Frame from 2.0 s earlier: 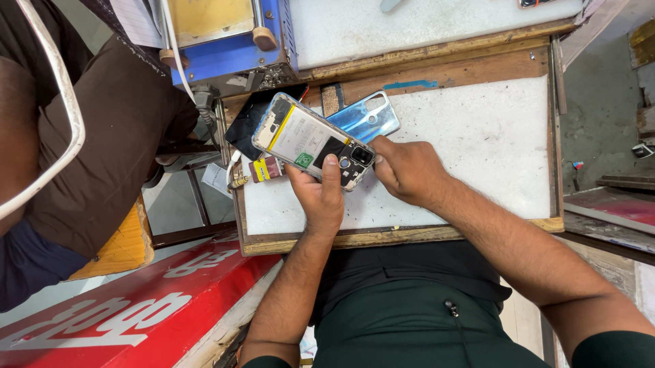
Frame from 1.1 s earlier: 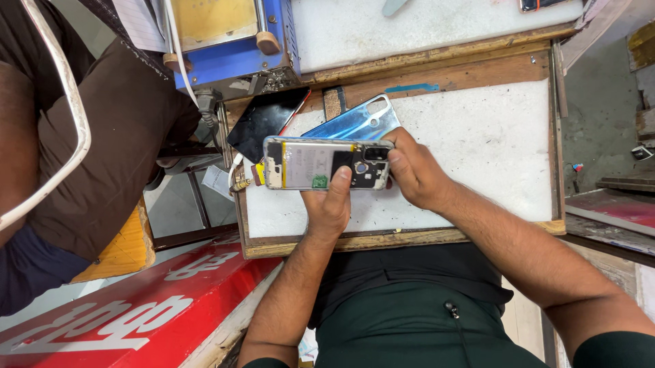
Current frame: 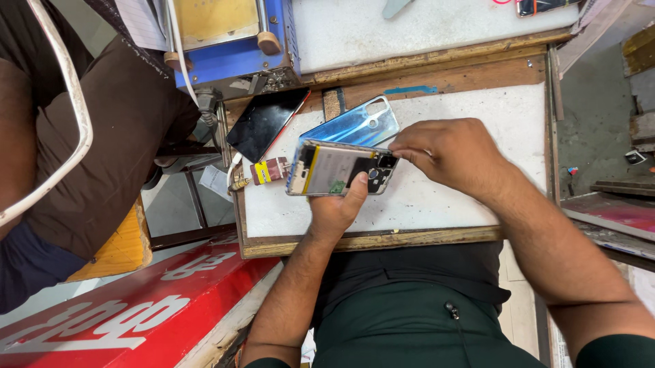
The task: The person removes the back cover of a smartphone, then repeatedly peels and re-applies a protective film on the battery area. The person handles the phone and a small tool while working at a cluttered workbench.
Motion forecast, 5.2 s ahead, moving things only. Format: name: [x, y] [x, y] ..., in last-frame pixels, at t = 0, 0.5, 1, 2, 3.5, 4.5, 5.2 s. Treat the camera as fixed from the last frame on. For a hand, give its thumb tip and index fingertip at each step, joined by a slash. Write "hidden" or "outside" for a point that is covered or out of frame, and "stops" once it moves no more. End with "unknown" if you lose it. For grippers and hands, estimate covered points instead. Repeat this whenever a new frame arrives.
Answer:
opened smartphone with exposed battery: [342, 170] [347, 169] [333, 164] [356, 171] [373, 163] [362, 155] [360, 154]
left hand: [363, 178]/[355, 160] [369, 181]/[365, 163] [351, 174]/[345, 155] [375, 190]/[374, 167] [377, 177]/[368, 153] [363, 168]/[358, 142] [359, 163]/[352, 137]
right hand: [398, 155]/[395, 146] [400, 160]/[406, 156] [438, 177]/[438, 175] [407, 171]/[415, 167] [405, 148]/[398, 142] [393, 181]/[378, 131] [391, 180]/[378, 128]

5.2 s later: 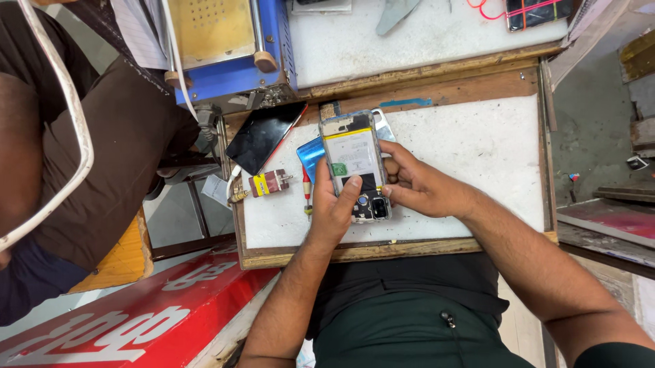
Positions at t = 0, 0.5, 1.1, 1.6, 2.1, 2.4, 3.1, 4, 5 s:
opened smartphone with exposed battery: [356, 168] [319, 172] [402, 189] [407, 179] [413, 180] [416, 179] [415, 183] [413, 185] [430, 173]
left hand: [355, 177]/[348, 151] [335, 191]/[321, 170] [353, 177]/[340, 150] [383, 172]/[392, 157] [391, 166]/[396, 154] [392, 178]/[395, 150] [389, 181]/[395, 157] [387, 180]/[399, 168] [397, 199]/[400, 171]
right hand: [387, 193]/[374, 142] [409, 212]/[392, 186] [433, 191]/[430, 170] [414, 169]/[402, 156] [415, 172]/[412, 158] [421, 166]/[415, 156] [418, 171]/[413, 161] [411, 178]/[415, 164] [436, 161]/[430, 149]

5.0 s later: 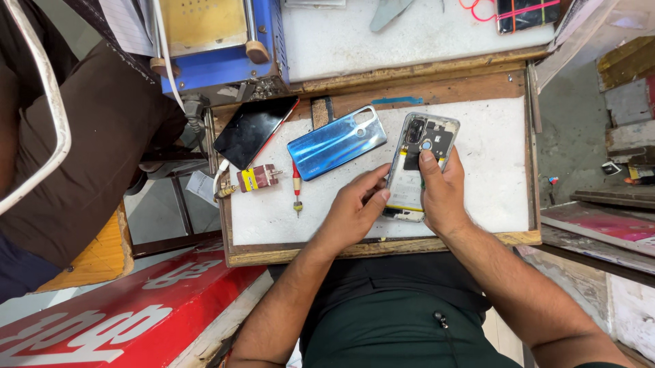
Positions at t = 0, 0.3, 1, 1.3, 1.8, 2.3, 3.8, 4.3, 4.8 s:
opened smartphone with exposed battery: [420, 167] [418, 171] [419, 170] [429, 165] [428, 162] [401, 181] stops
left hand: [388, 192]/[391, 165] [393, 165]/[389, 177] [391, 179]/[390, 182] [398, 195]/[393, 190] [378, 195]/[378, 180] [353, 179]/[355, 164] [309, 187]/[298, 168] [312, 188]/[312, 179] [322, 193]/[322, 182]
right hand: [427, 154]/[420, 144] [421, 160]/[418, 149] [426, 157]/[418, 146] [436, 151]/[425, 140] [483, 147]/[446, 135] [438, 151]/[432, 141] [469, 77]/[471, 62] unknown

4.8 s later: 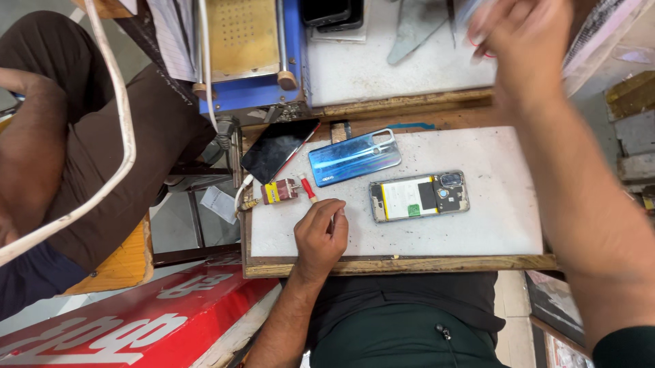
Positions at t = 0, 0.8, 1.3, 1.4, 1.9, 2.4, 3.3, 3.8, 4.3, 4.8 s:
black glue tube: hidden [344, 251] [358, 239] [360, 237] [375, 222] [371, 231] [360, 234] [361, 233] [359, 230] [358, 222]
small black glue cap: hidden [376, 273] [406, 259] [413, 256] [409, 245] [405, 235] hidden hidden [494, 166] [494, 164]
left hand: [342, 209]/[342, 199] [329, 231]/[334, 231] [345, 215]/[344, 220] [345, 215]/[346, 218] [363, 217]/[357, 212] [363, 228]/[365, 214] [355, 236]/[360, 219] [350, 236]/[358, 220] [349, 231]/[356, 216] [347, 222]/[355, 207]

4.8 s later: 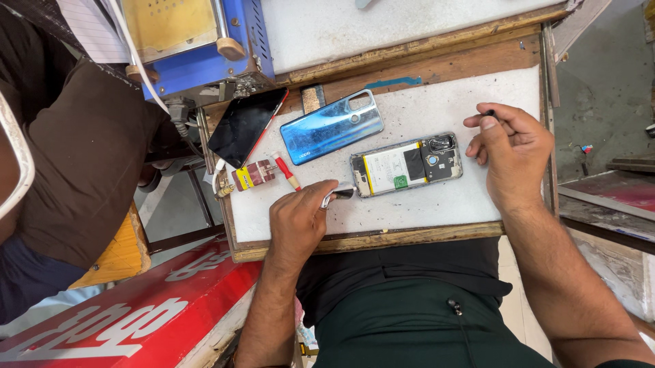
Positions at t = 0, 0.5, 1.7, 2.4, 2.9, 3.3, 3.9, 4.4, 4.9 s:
black glue tube: [339, 194] [335, 184] [341, 159] [363, 151] [383, 146] [397, 139] [412, 133] [427, 129] [442, 131]
small black glue cap: [488, 113] [492, 115] [497, 113] [493, 114] [500, 111] [503, 110] [516, 104] stops
left hand: [328, 195]/[333, 179] [323, 183]/[328, 169] [327, 161]/[332, 145] [347, 151]/[357, 134] [364, 146]/[376, 128] [375, 140]/[391, 121] [394, 131]/[409, 115] [410, 126]/[423, 111] [424, 127]/[439, 113]
right hand: [487, 118]/[479, 110] [494, 116]/[479, 115] [490, 118]/[484, 107] [486, 119]/[482, 105] [492, 118]/[490, 101] [493, 117]/[491, 100] [526, 105]/[502, 100] [518, 108]/[501, 100] [508, 110]/[504, 93]

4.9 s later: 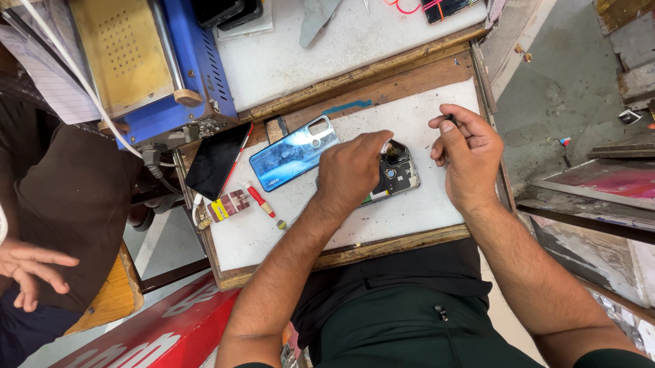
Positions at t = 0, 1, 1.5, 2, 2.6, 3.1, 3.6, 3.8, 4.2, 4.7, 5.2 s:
black glue tube: [392, 149] [400, 171] [404, 185] [392, 193] [371, 201] [354, 208] [340, 214] [332, 215] [320, 220] [306, 217] [299, 199]
left hand: [376, 147]/[386, 134] [388, 168]/[397, 158] [393, 182]/[401, 172] [379, 191]/[387, 180] [357, 199]/[364, 189] [340, 205]/[345, 196] [325, 212]/[330, 201] [319, 214]/[323, 203] [304, 224]/[309, 208] [288, 223]/[294, 206] [285, 205]/[288, 187]
right hand: [447, 124]/[442, 110] [442, 127]/[440, 111] [446, 125]/[440, 111] [440, 129]/[439, 113] [443, 126]/[438, 114] [451, 123]/[439, 125] [461, 124]/[445, 146] [453, 125]/[440, 147] [446, 126]/[439, 147] [448, 123]/[446, 139] [446, 129]/[438, 151]

